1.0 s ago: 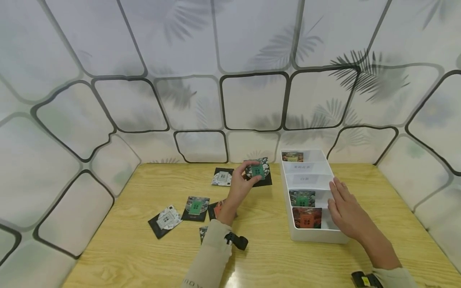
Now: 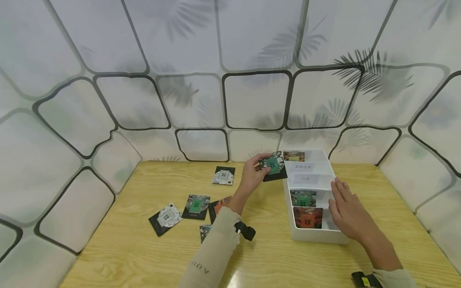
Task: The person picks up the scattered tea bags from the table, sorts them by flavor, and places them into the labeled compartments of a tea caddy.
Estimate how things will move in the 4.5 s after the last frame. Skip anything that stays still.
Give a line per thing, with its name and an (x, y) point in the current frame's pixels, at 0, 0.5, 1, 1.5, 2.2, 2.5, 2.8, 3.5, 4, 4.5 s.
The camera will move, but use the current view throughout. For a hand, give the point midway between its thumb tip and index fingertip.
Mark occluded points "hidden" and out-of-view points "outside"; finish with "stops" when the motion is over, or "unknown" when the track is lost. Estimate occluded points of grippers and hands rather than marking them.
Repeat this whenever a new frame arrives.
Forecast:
teal and black tea bag: (272, 166) (279, 162) (288, 159) (295, 156) (298, 159) (299, 162) (298, 168) stops
left hand: (271, 162) (277, 159) (283, 157) (292, 153) (295, 157) (295, 159) (293, 159) (283, 159) (271, 161) (256, 164)

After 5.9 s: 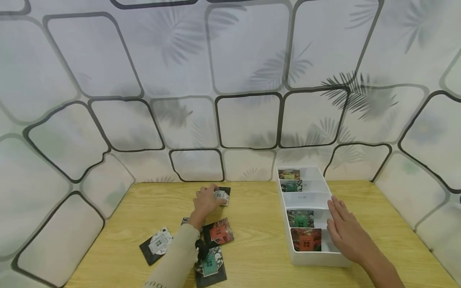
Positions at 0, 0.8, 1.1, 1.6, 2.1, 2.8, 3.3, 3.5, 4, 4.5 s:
white and black tea bag: (221, 196) (223, 196) (223, 195) (224, 187) (224, 184) (224, 182) (226, 182) (227, 182) (234, 185) (245, 188)
left hand: (222, 194) (222, 200) (220, 199) (218, 188) (223, 185) (221, 180) (226, 181) (227, 180) (234, 182) (243, 185)

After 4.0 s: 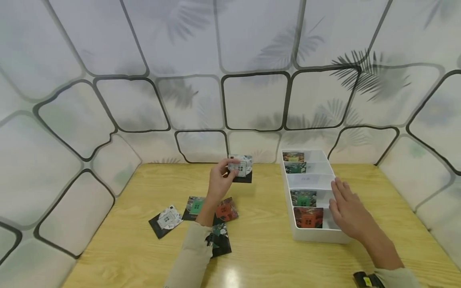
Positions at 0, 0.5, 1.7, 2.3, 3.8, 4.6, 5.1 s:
white and black tea bag: (240, 168) (251, 170) (280, 165) (295, 166) (302, 175) (298, 181) (298, 181)
left hand: (240, 165) (248, 168) (275, 164) (291, 163) (296, 174) (288, 177) (269, 181)

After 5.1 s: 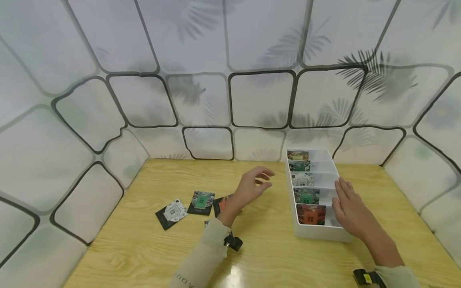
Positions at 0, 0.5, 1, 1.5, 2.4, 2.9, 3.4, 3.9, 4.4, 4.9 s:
red and black tea bag: (223, 205) (223, 205) (223, 205) (228, 203) (227, 203) (227, 199) (227, 195) (231, 192) (236, 187) (243, 180)
left hand: (273, 178) (257, 183) (238, 188) (229, 201) (228, 202) (227, 198) (229, 194) (232, 189) (235, 185) (240, 179)

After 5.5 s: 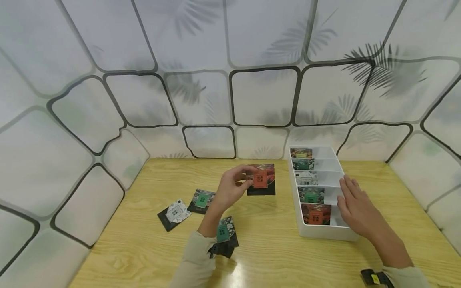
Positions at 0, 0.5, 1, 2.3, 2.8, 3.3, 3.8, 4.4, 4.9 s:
red and black tea bag: (261, 179) (271, 175) (280, 180) (310, 192) (317, 198) (319, 207) (317, 215) stops
left hand: (256, 176) (265, 172) (275, 176) (303, 188) (310, 196) (313, 203) (312, 202) (296, 208) (263, 208)

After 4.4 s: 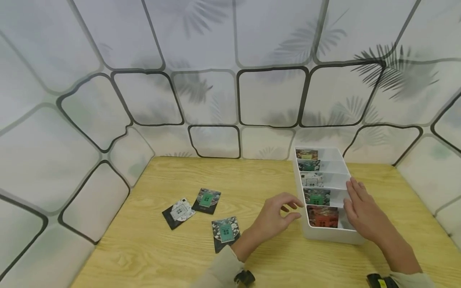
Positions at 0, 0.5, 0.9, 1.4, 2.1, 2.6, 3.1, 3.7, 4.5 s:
teal and black tea bag: (226, 233) (226, 233) (226, 233) (226, 233) (229, 235) (233, 230) (238, 220) (246, 211) (271, 200)
left hand: (301, 210) (268, 209) (244, 213) (230, 224) (230, 233) (233, 227) (237, 211) (242, 205) (259, 195)

